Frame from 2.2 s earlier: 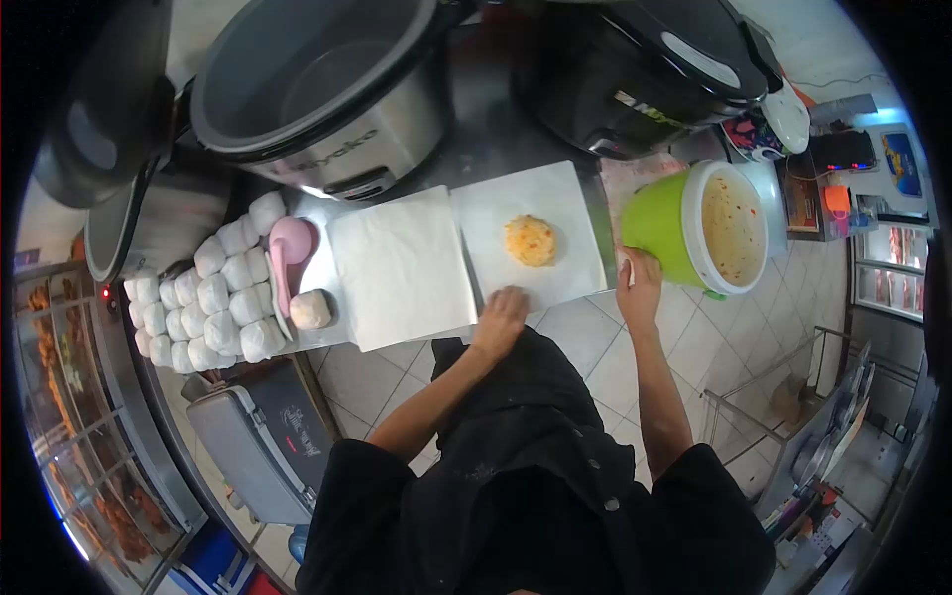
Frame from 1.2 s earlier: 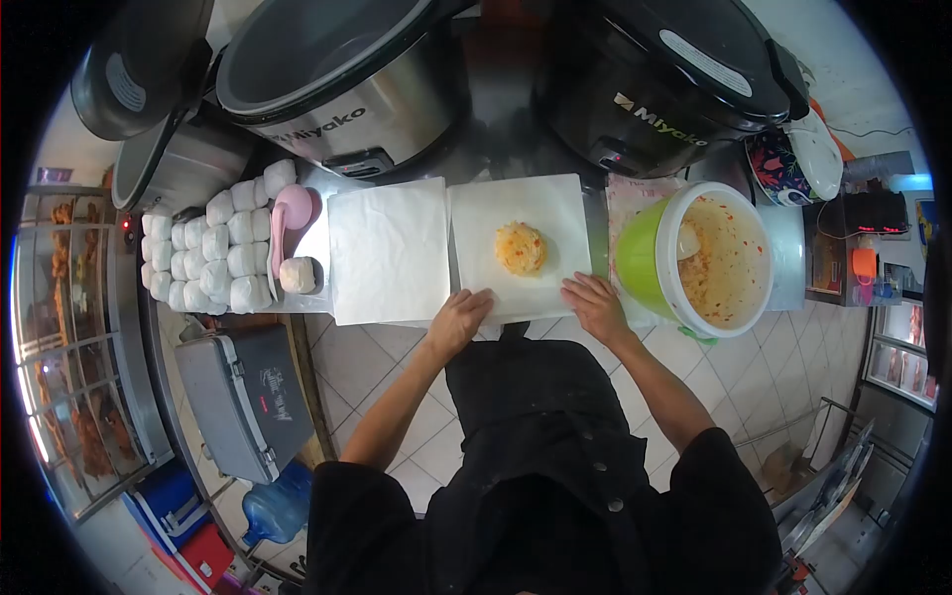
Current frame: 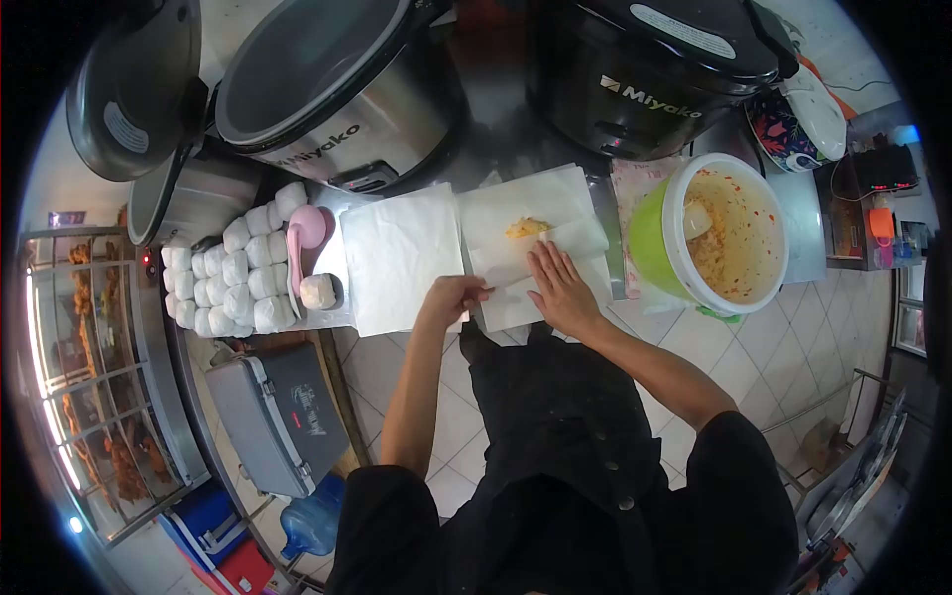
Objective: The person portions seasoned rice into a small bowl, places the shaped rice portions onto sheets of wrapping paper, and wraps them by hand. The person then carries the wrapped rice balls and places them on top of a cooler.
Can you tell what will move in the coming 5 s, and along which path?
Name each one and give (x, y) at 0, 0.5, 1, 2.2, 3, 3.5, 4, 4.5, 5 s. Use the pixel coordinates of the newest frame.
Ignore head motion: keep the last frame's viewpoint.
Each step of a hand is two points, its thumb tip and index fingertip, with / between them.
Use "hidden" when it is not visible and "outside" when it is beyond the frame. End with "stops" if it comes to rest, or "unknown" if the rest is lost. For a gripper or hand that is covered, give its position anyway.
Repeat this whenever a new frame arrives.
white paper rice wrapper: (528, 231) (532, 227) (536, 224) (536, 243) (534, 248) (529, 240) (536, 247) (465, 293) (393, 411)
left hand: (478, 270)/(483, 284) (476, 224)/(471, 212) (504, 212)/(500, 187) (536, 253)/(545, 229) (518, 281)/(520, 256) (500, 248)/(500, 240) (518, 254)/(521, 249) (473, 302)/(469, 282) (360, 428)/(333, 420)
right hand: (533, 294)/(534, 253) (534, 293)/(536, 252) (532, 293)/(534, 250) (536, 288)/(537, 263) (576, 266)/(567, 254) (560, 236)/(553, 211) (560, 265)/(558, 232) (477, 306)/(461, 269) (356, 382)/(365, 395)

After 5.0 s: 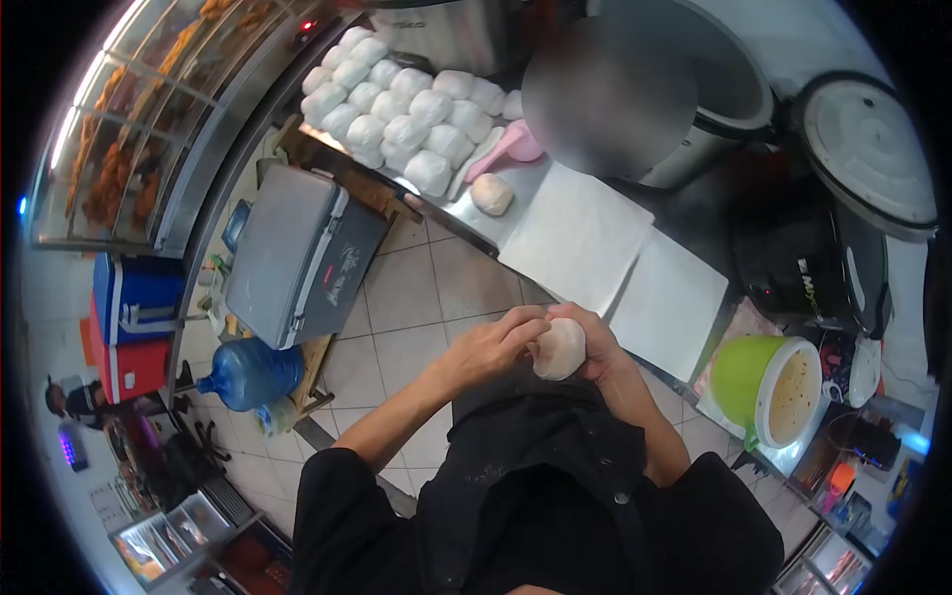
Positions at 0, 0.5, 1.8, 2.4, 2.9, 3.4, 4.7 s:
white paper rice wrapper: (558, 350) (422, 309) (121, 372) (101, 367) (96, 371) hidden hidden
paper-wrapped rice ball: (492, 193) (492, 193) (277, 217) (102, 350) (100, 354) hidden hidden
left hand: (529, 345)/(544, 324) (409, 304)/(405, 293) (116, 374)/(114, 381) (95, 373)/(100, 378) (99, 358)/(95, 362) (149, 327)/(142, 324) (807, 383)/(809, 380)
right hand: (553, 304)/(547, 319) (422, 273)/(422, 284) (263, 217)/(290, 205) (95, 357)/(98, 350) (94, 346)/(94, 341) (462, 428)/(466, 423) (770, 388)/(771, 377)

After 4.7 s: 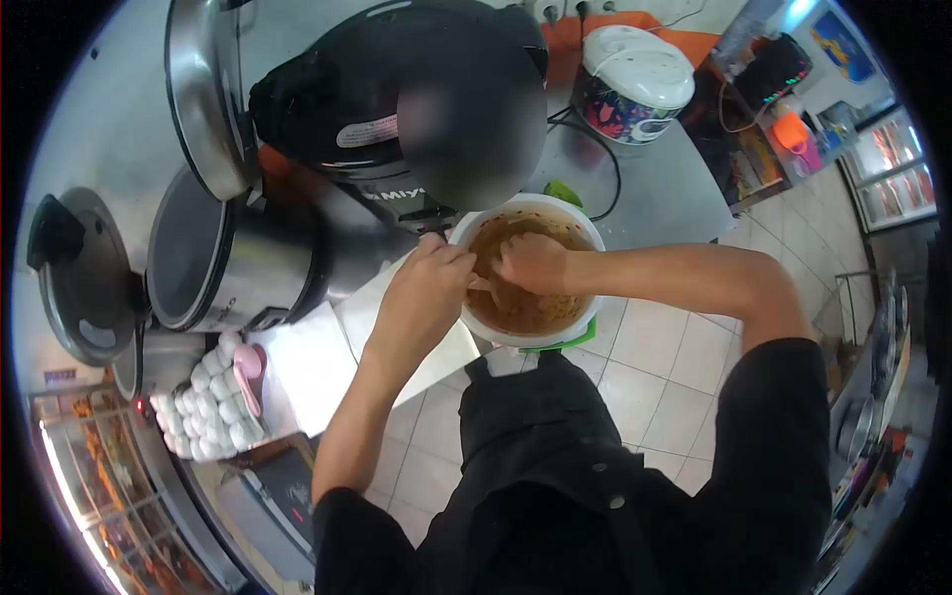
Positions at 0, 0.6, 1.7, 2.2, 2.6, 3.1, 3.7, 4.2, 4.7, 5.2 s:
small cream bowl: hidden (555, 208) hidden (520, 275) (515, 249) (539, 237) (540, 250) (539, 253) (559, 233) (327, 373)
yellow rice paddle: (488, 287) (516, 285) (468, 318) (443, 318) (504, 287) (530, 257) (534, 267) (526, 261) (473, 274) (317, 474)
seasoned rice portion: hidden hidden hidden (525, 281) (514, 246) (525, 236) (525, 247) (526, 243) (561, 227) (339, 359)
left hand: (469, 279)/(469, 273) (500, 316)/(493, 300) (512, 330)/(483, 323) (464, 357)/(430, 325) (516, 335)/(501, 297) (542, 298)/(531, 263) (542, 300)/(533, 273) (528, 282)/(514, 262) (468, 304)/(472, 295) (323, 494)/(325, 479)
right hand: (524, 276)/(513, 267) (586, 230)/(561, 187) (528, 318)/(509, 302) (535, 268)/(506, 268) (539, 265)/(513, 245) (543, 223)/(530, 217) (537, 237)/(523, 226) (544, 233)/(530, 228) (590, 194)/(552, 207) (324, 351)/(315, 360)

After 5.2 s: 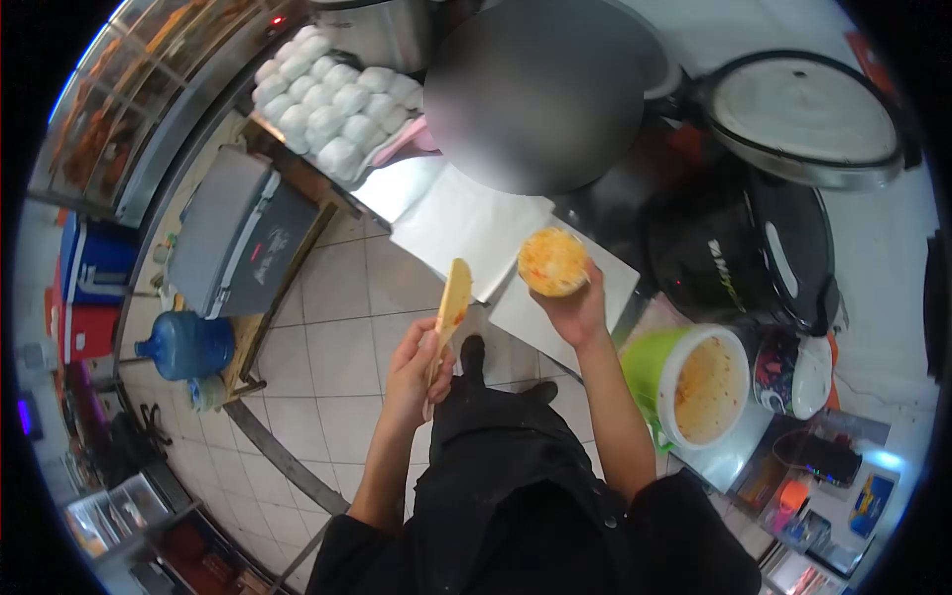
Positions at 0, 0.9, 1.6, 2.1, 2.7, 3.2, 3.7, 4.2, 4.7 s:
small cream bowl: (553, 263) (742, 352) (664, 377) (666, 357) (650, 370) (662, 371) (674, 372) (644, 380) (707, 391)
yellow rice paddle: (451, 309) (529, 295) (665, 343) (662, 350) (655, 356) (654, 357) (656, 356) (661, 358) (696, 341)
seasoned rice portion: (552, 260) (473, 217) stops
seasoned rice portion: hidden hidden hidden hidden hidden hidden (669, 384) (685, 387) (703, 389)
left hand: (431, 330)/(447, 321) (542, 334)/(539, 309) (677, 372)/(666, 349) (672, 373)/(665, 349) (670, 372)/(663, 349) (670, 371)/(661, 346) (667, 374)/(661, 351) (675, 370)/(668, 348) (687, 373)/(684, 343)
right hand: (589, 258)/(554, 241) (708, 355)/(756, 330) (658, 387)/(674, 365) (660, 386)/(675, 342) (644, 375)/(631, 370) (647, 360)/(641, 361) (678, 391)/(662, 369) (644, 405)/(633, 386) (720, 400)/(703, 379)

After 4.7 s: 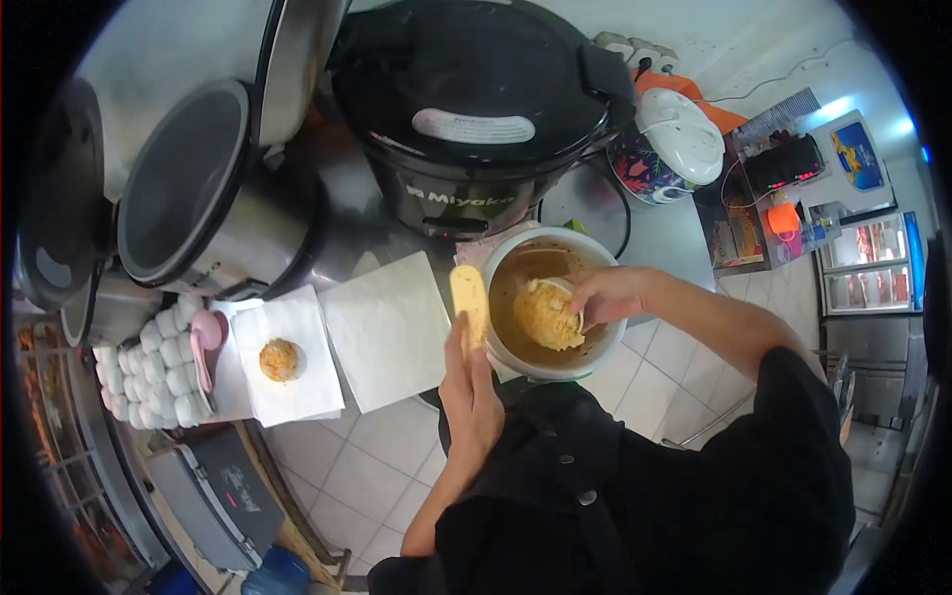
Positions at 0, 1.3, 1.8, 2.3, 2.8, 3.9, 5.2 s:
small cream bowl: (553, 311) (587, 290) (632, 277) (418, 356) (382, 333) hidden hidden
yellow rice paddle: (470, 308) (536, 312) (504, 326) (504, 326) hidden hidden hidden
seasoned rice portion: (546, 315) (577, 291) (631, 275) (421, 353) hidden (388, 334) (388, 334)
left hand: (484, 353)/(462, 322) (529, 344)/(524, 326) (421, 358)/(409, 357) (388, 406)/(392, 387) (385, 406)/(388, 390) (278, 407)/(281, 404) (268, 408)/(266, 398)
right hand: (571, 310)/(541, 299) (609, 275)/(586, 256) (679, 253)/(636, 237) (446, 343)/(413, 334) (387, 354)/(368, 323) (674, 442)/(664, 417) (319, 395)/(315, 387)

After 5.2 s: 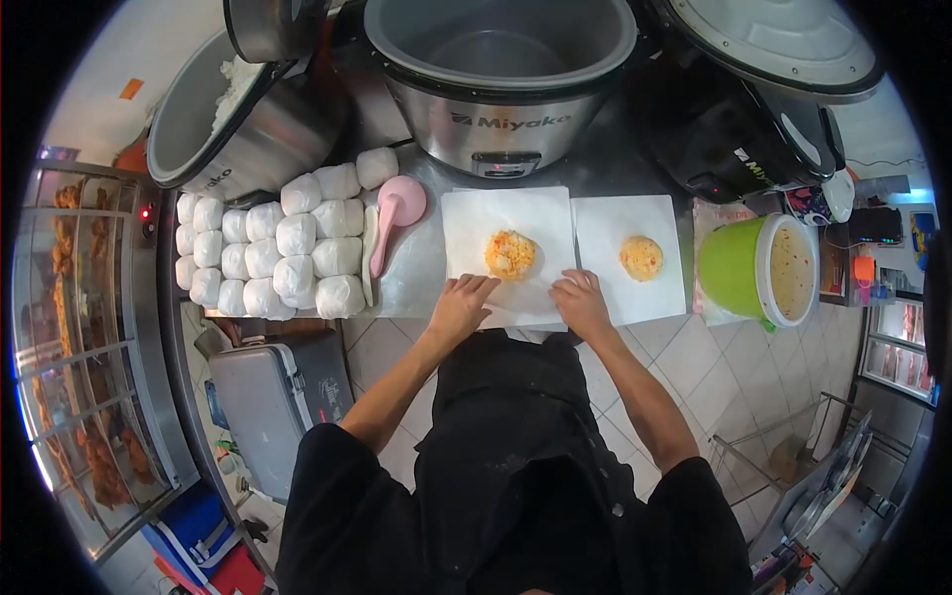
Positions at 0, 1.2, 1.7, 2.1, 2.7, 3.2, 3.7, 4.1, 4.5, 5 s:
white paper rice wrapper: (510, 257) (508, 240) (513, 237) (513, 238) (513, 249) (513, 252) (505, 255) (506, 252) (506, 254) (512, 257)
left hand: (490, 308)/(494, 294) (451, 271)/(456, 284) (456, 217)/(458, 198) (508, 219)/(510, 215) (512, 265)/(524, 242) (518, 277)/(520, 239) (478, 270)/(472, 249) (479, 262)/(481, 252) (483, 257)/(484, 252) (499, 263)/(504, 262)
right hand: (556, 303)/(554, 294) (502, 297)/(509, 257) (500, 298)/(509, 257) (498, 296)/(508, 254) (501, 293)/(509, 264) (545, 268)/(544, 241) (540, 272)/(538, 261) (536, 257)/(535, 240) (535, 264)/(539, 242) (532, 277)/(538, 244)

